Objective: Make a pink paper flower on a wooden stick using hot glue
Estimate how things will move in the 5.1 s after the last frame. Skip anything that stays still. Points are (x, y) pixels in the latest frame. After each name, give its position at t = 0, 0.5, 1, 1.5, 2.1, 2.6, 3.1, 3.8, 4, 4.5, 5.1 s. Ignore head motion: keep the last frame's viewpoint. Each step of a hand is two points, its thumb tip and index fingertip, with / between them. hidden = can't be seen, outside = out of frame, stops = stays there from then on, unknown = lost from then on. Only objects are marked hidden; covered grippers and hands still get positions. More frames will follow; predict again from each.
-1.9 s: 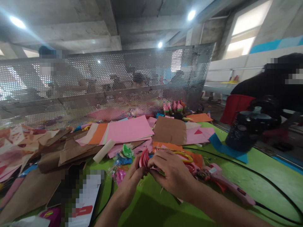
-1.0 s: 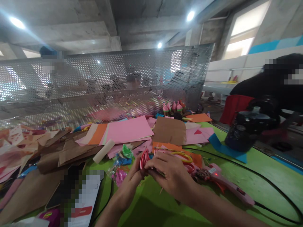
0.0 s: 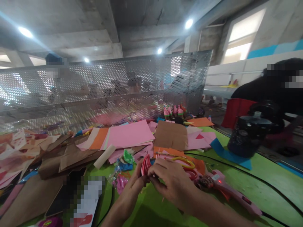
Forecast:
left hand: (147, 178)/(149, 156) (148, 177)/(150, 155) (149, 176)/(150, 156) (148, 175)/(147, 155) (143, 168)/(141, 153) (142, 169)/(139, 152) (149, 174)/(147, 154) (147, 172)/(145, 155) (144, 171)/(142, 157) (145, 169)/(141, 155) (149, 175)/(143, 154)

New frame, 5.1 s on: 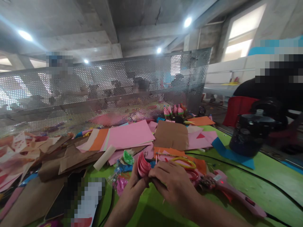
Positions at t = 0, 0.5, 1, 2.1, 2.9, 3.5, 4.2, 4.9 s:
pink and red paper flower: (143, 165) (145, 163) (148, 163) (148, 162) (149, 163) (148, 163) (145, 162) (144, 162)
left hand: (148, 177)/(143, 155) (145, 181)/(147, 163) (151, 175)/(151, 160) (150, 173)/(150, 158) (152, 174)/(151, 158) (150, 171)/(148, 158) (144, 168)/(144, 160) (144, 167)/(141, 159)
right hand: (152, 177)/(151, 182) (153, 173)/(151, 177) (154, 174)/(152, 177) (154, 173)/(155, 175) (155, 173)/(152, 176) (154, 175)/(151, 179) (153, 174)/(150, 177) (151, 176)/(147, 178)

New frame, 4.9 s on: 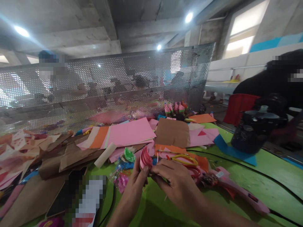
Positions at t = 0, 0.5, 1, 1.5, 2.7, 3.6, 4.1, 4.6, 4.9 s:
pink and red paper flower: (145, 160) (146, 161) (147, 161) (148, 162) (145, 159) (147, 162) (150, 166) (154, 166) (153, 166)
left hand: (146, 165)/(142, 157) (144, 166)/(139, 156) (148, 166)/(149, 155) (151, 166)/(152, 157) (148, 164)/(146, 154) (145, 163)/(145, 155) (147, 167)/(146, 157) (152, 171)/(151, 158) (152, 171)/(153, 158)
right hand: (153, 174)/(149, 175) (154, 172)/(150, 173) (155, 171)/(151, 172) (157, 170)/(155, 172) (154, 174)/(148, 173) (158, 167)/(156, 167) (153, 175)/(153, 172) (158, 175)/(155, 176) (157, 174)/(155, 176)

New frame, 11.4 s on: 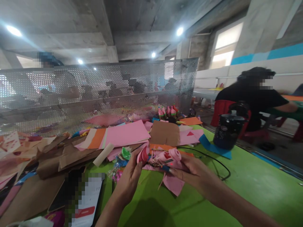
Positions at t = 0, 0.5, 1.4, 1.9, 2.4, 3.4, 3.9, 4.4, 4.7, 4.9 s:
pink hot glue gun: (164, 158) (165, 159) (167, 159) (167, 160) (168, 161) (168, 160) (168, 160) (188, 165) (196, 167) (198, 170)

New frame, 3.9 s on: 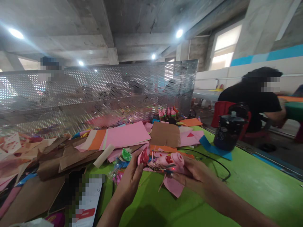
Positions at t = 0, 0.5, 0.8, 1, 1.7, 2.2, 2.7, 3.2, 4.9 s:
pink hot glue gun: (168, 161) (189, 166) (197, 168) (199, 171) (199, 168) stops

